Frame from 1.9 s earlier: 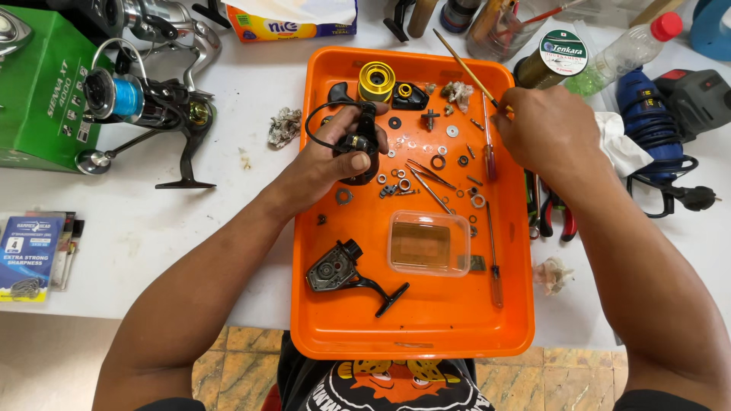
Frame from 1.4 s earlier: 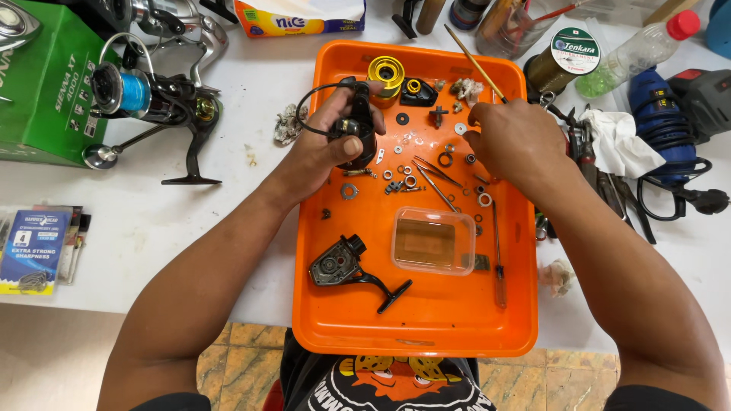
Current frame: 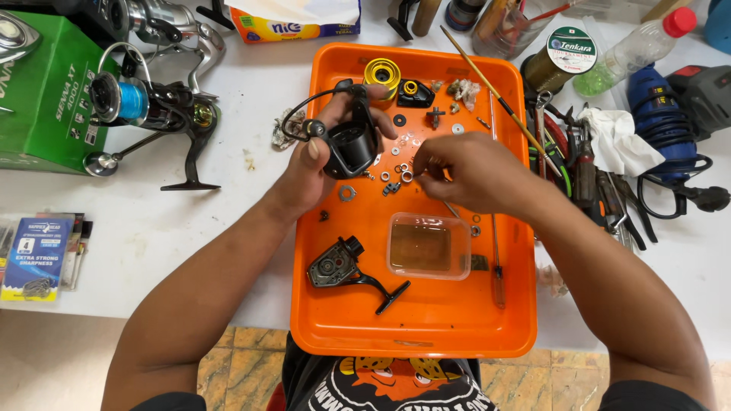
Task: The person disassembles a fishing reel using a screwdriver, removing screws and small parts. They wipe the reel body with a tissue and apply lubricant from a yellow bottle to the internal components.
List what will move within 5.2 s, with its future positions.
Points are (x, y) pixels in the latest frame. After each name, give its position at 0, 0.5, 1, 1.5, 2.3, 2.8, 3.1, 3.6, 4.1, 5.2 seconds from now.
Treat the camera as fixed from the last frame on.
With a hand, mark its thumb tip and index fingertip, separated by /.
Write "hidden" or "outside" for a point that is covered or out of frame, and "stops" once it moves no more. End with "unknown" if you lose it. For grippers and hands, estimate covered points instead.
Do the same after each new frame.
black reel rotor with bail wire: (349, 137) (412, 136) (396, 108) (395, 113) (415, 131) (435, 143) (440, 150) (441, 149) (424, 150) (400, 145)
black and orange screwdriver with gold collar: hidden (482, 159) (475, 152) (457, 176) (459, 170) (505, 193) (498, 199) (496, 202) (483, 215) (453, 200)
left hand: (306, 151)/(381, 94) (351, 163)/(455, 65) (320, 102)/(436, 36) (315, 116)/(441, 39) (355, 135)/(469, 64) (419, 170)/(480, 95) (432, 181)/(483, 106) (436, 195)/(483, 108) (441, 221)/(451, 125) (424, 203)/(422, 111)
right hand: (424, 179)/(423, 171) (439, 159)/(465, 150) (460, 158)/(464, 150) (431, 178)/(433, 168) (441, 178)/(445, 166) (490, 201)/(479, 175) (484, 207)/(469, 185) (479, 211)/(467, 186) (467, 214)/(457, 230) (444, 196)/(444, 201)

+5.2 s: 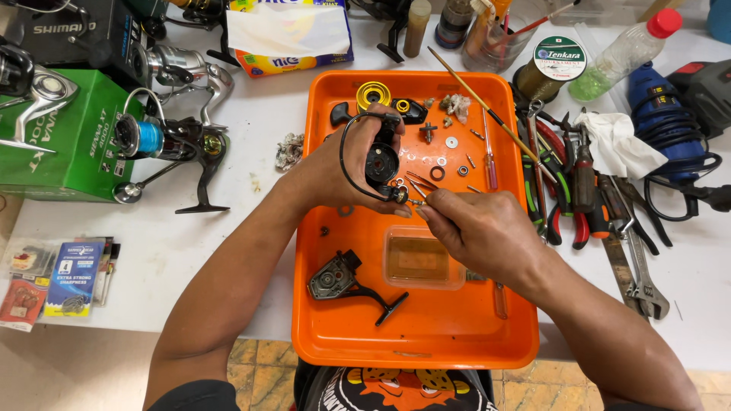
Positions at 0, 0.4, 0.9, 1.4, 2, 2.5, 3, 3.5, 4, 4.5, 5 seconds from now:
black reel rotor with bail wire: (382, 162) (383, 164) (384, 168) (381, 173) (395, 181) (395, 195) (392, 182) (372, 161) (388, 174) (383, 173) (377, 169)
black and orange screwdriver with gold collar: (437, 211) (437, 213) (437, 212) (437, 211) (476, 206) (462, 219) (452, 209) (443, 207) (432, 221) (435, 218) (441, 217)
left hand: (407, 215)/(401, 130) (408, 219)/(402, 134) (410, 215)/(401, 140) (411, 214)/(394, 151) (393, 211)/(433, 139) (374, 151)/(444, 160) (389, 166)/(423, 143) (379, 162)/(382, 120) (378, 165)/(409, 141) (368, 166)/(396, 133) (399, 186)/(396, 138)
right hand: (428, 208)/(429, 213) (426, 211)/(434, 218) (429, 210)/(445, 218) (430, 207)/(446, 212) (462, 214)/(449, 186) (450, 231)/(452, 200) (437, 217)/(429, 193) (435, 211)/(416, 194) (415, 229)/(405, 204) (425, 224)/(411, 208) (431, 221)/(416, 216)

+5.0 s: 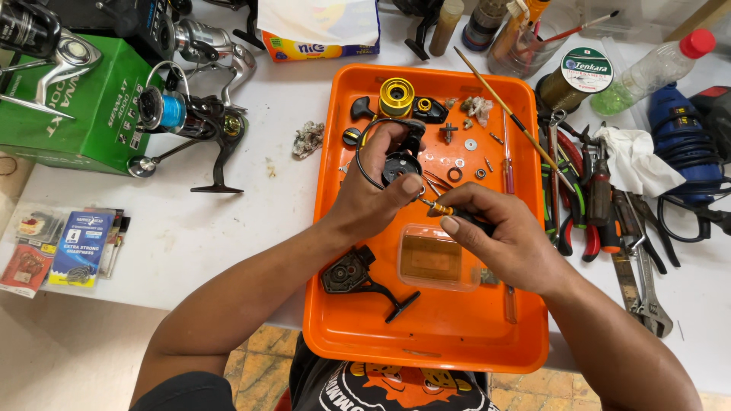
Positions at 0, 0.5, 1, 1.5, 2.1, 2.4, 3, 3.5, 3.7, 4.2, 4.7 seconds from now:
black reel rotor with bail wire: (401, 163) (405, 168) (401, 167) (399, 162) (397, 165) (398, 167) (401, 165) (405, 164) (401, 160) (402, 167) (441, 200)
black and orange screwdriver with gold collar: (460, 217) (460, 225) (447, 235) (442, 232) (441, 237) (441, 236) (438, 232) (442, 230) (453, 231) (457, 214) (414, 278)
left hand: (423, 182)/(421, 133) (426, 196)/(426, 146) (411, 181)/(424, 147) (392, 177)/(412, 120) (385, 186)/(415, 120) (385, 184)/(412, 125) (390, 185)/(411, 125) (397, 182)/(416, 123) (387, 178)/(409, 130) (392, 157)/(416, 147) (428, 193)/(479, 179)
right hand: (449, 220)/(435, 213) (447, 231)/(437, 210) (447, 226)/(421, 244) (434, 228)/(428, 250) (422, 229)/(443, 252) (419, 227)/(442, 251) (420, 228)/(441, 236) (426, 228)/(448, 225) (454, 249)/(456, 212) (457, 224)/(439, 196) (367, 380)/(407, 321)

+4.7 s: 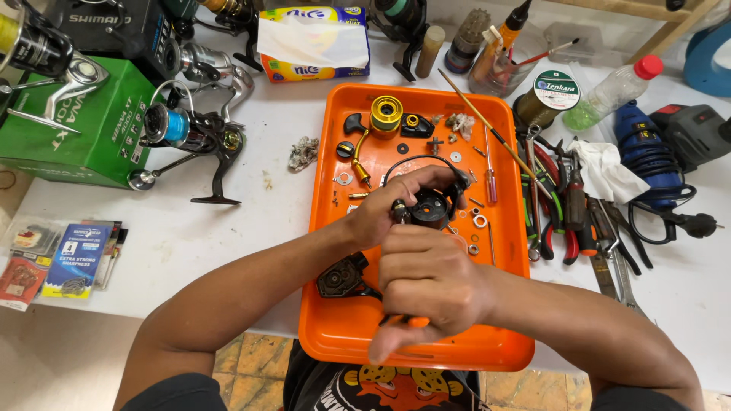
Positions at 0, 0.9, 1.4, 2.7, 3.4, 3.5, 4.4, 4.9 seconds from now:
black reel rotor with bail wire: (431, 205) (455, 231) (455, 231) (449, 229) (448, 224) (450, 209) (392, 170) (395, 172)
black and orange screwdriver with gold collar: (409, 268) (409, 276) (415, 277) (414, 275) (419, 274) (424, 246) (428, 232) (429, 233)
left hand: (419, 198)/(465, 185) (436, 225)/(500, 210) (437, 230)/(498, 213) (435, 228)/(490, 218) (435, 226)/(488, 212) (467, 210)/(492, 186) (383, 175)/(406, 138) (381, 184)/(415, 139)
right hand: (368, 361)/(404, 310) (363, 394)/(392, 360) (365, 381)/(406, 357) (365, 376)/(409, 350) (378, 373)/(420, 348) (385, 353)/(428, 323) (422, 240)/(416, 210) (422, 232)/(409, 220)

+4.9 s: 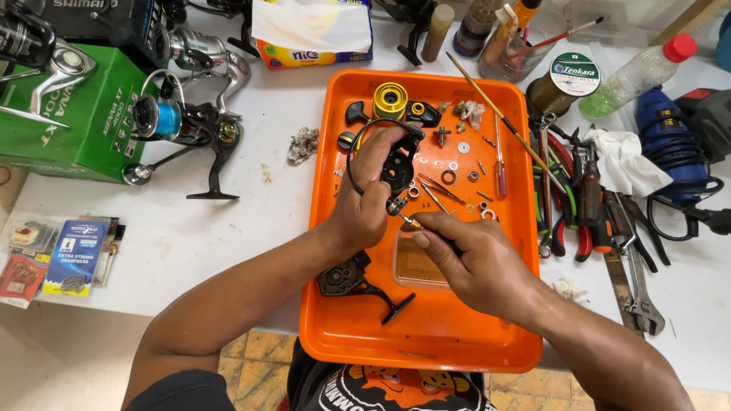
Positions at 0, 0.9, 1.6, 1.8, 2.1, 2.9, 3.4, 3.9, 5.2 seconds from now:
black reel rotor with bail wire: (396, 169) (396, 170) (399, 172) (397, 175) (398, 175) (400, 180) (412, 182) (405, 189) (399, 182)
black and orange screwdriver with gold collar: (433, 234) (430, 237) (430, 235) (431, 235) (433, 233) (435, 234) (462, 232) (451, 243) (446, 238)
left hand: (382, 182)/(418, 133) (382, 185)/(411, 134) (386, 187)/(411, 135) (384, 185)/(407, 136) (384, 183)/(407, 136) (385, 187)/(411, 140) (432, 222)/(422, 148) (431, 255)/(428, 167) (406, 201)/(411, 160)
right hand: (425, 233)/(411, 220) (420, 236)/(412, 230) (417, 234)/(424, 233) (424, 230)/(423, 252) (418, 230)/(426, 240) (420, 229)/(433, 239) (437, 229)/(444, 245) (444, 251)/(426, 238) (428, 236)/(438, 246)

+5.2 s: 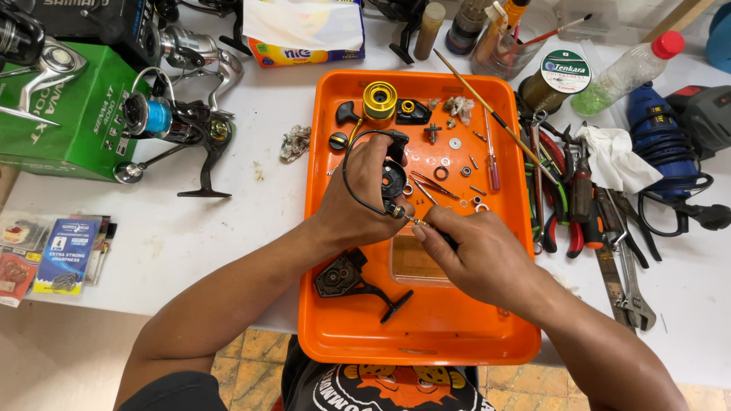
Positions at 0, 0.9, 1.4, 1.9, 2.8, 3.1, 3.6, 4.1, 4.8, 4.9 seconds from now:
black reel rotor with bail wire: (391, 177) (399, 188) (392, 180) (387, 175) (382, 163) (380, 160) (380, 162) (383, 156) (384, 153) (382, 148)
black and orange screwdriver with gold collar: (437, 233) (439, 236) (436, 231) (425, 233) (424, 227) (418, 222) (416, 224) (416, 218) (415, 213) (415, 210)
left hand: (398, 196)/(402, 155) (419, 257)/(429, 160) (417, 218)/(419, 137) (399, 180)/(411, 131) (393, 177)/(397, 137) (393, 174)/(396, 133) (391, 176)/(394, 137) (396, 176)/(393, 139) (397, 173)/(392, 140) (396, 168)/(395, 134)
right hand: (419, 231)/(430, 241) (425, 234)/(433, 255) (418, 225)/(424, 247) (411, 227)/(413, 251) (406, 217)/(419, 240) (406, 213)/(422, 236) (398, 218)/(422, 225) (401, 216)/(423, 227) (405, 211)/(424, 215) (398, 212)/(416, 212)

